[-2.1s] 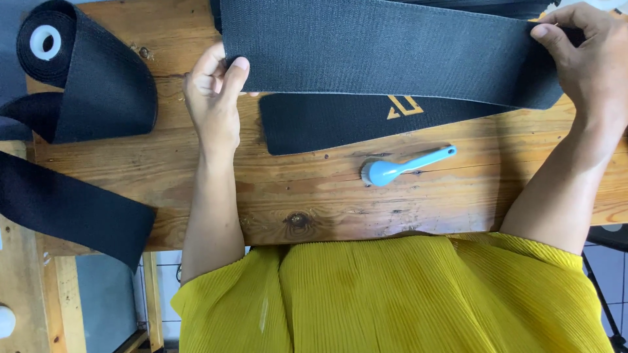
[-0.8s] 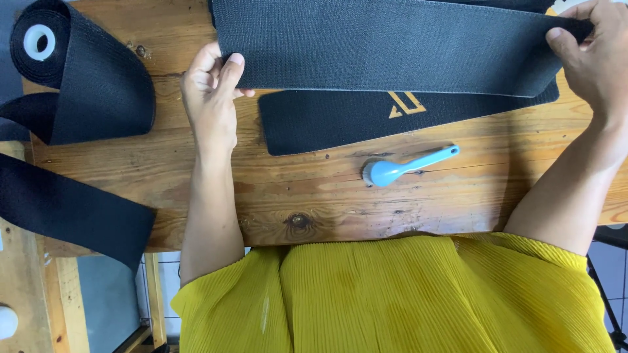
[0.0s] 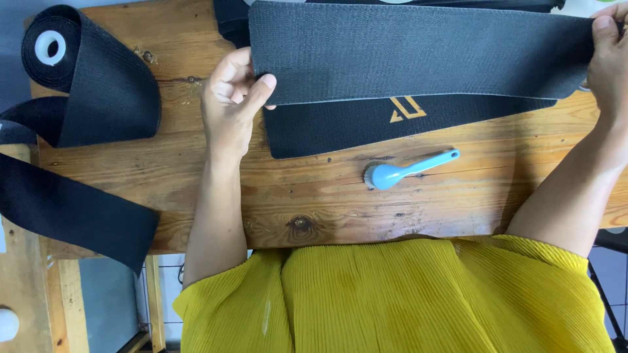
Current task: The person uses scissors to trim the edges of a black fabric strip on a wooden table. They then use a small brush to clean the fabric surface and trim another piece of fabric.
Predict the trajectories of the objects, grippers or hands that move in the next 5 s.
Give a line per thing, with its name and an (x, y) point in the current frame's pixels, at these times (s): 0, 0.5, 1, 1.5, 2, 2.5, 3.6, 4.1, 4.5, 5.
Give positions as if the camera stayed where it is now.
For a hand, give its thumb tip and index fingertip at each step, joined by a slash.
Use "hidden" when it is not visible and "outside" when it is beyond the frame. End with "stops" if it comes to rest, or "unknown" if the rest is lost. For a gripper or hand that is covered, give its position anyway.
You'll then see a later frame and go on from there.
plain black fabric strip: (422, 52) (434, 45) (438, 44) (387, 63) (153, 105) (373, 141) (311, 168) (306, 173) (310, 171) (306, 167)
black-handled scissors: hidden hidden hidden (597, 72) (597, 72) (597, 72) (552, 69) (571, 96) outside (428, 134)
left hand: (273, 78)/(267, 55) (282, 93)/(271, 44) (287, 95)/(275, 51) (212, 73)/(209, 64) unknown
right hand: (605, 20)/(597, 20) (620, 13)/(610, 11) (619, 15)/(608, 12) (566, 35)/(564, 39) (379, 175)/(371, 169) (518, 57)/(514, 52) (557, 84)/(573, 69) (572, 115)/(591, 110) (586, 139)/(577, 131) (426, 178)/(414, 154)

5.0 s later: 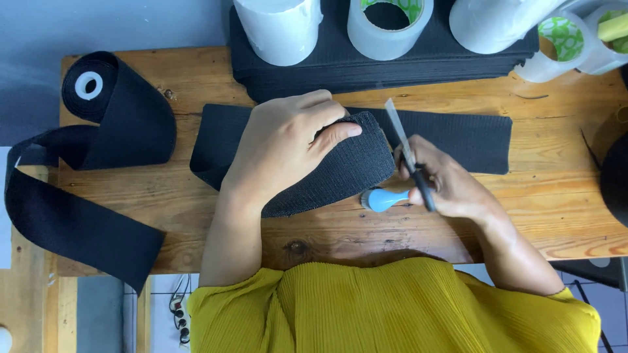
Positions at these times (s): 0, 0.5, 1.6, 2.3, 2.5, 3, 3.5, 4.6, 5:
plain black fabric strip: (309, 186) (320, 178) (312, 190) (305, 186) (305, 185) (305, 190) (306, 190) (306, 195) (310, 197)
black-handled scissors: (409, 159) (404, 161) (389, 174) (395, 169) (393, 171) (394, 172) (393, 175) stops
left hand: (359, 129)/(327, 133) (363, 124)/(332, 125) (351, 145)/(335, 140) (345, 146)/(326, 127) (345, 146)/(329, 130) (344, 153)/(336, 136) (347, 157)/(335, 138) (353, 159)/(332, 144) (361, 162)/(343, 147)
right hand: (414, 199)/(405, 179) (389, 207)/(405, 176) (383, 222)/(401, 192) (389, 215)/(405, 182) (388, 217)/(404, 182) (387, 217)/(410, 183) (391, 223)/(406, 189) stops

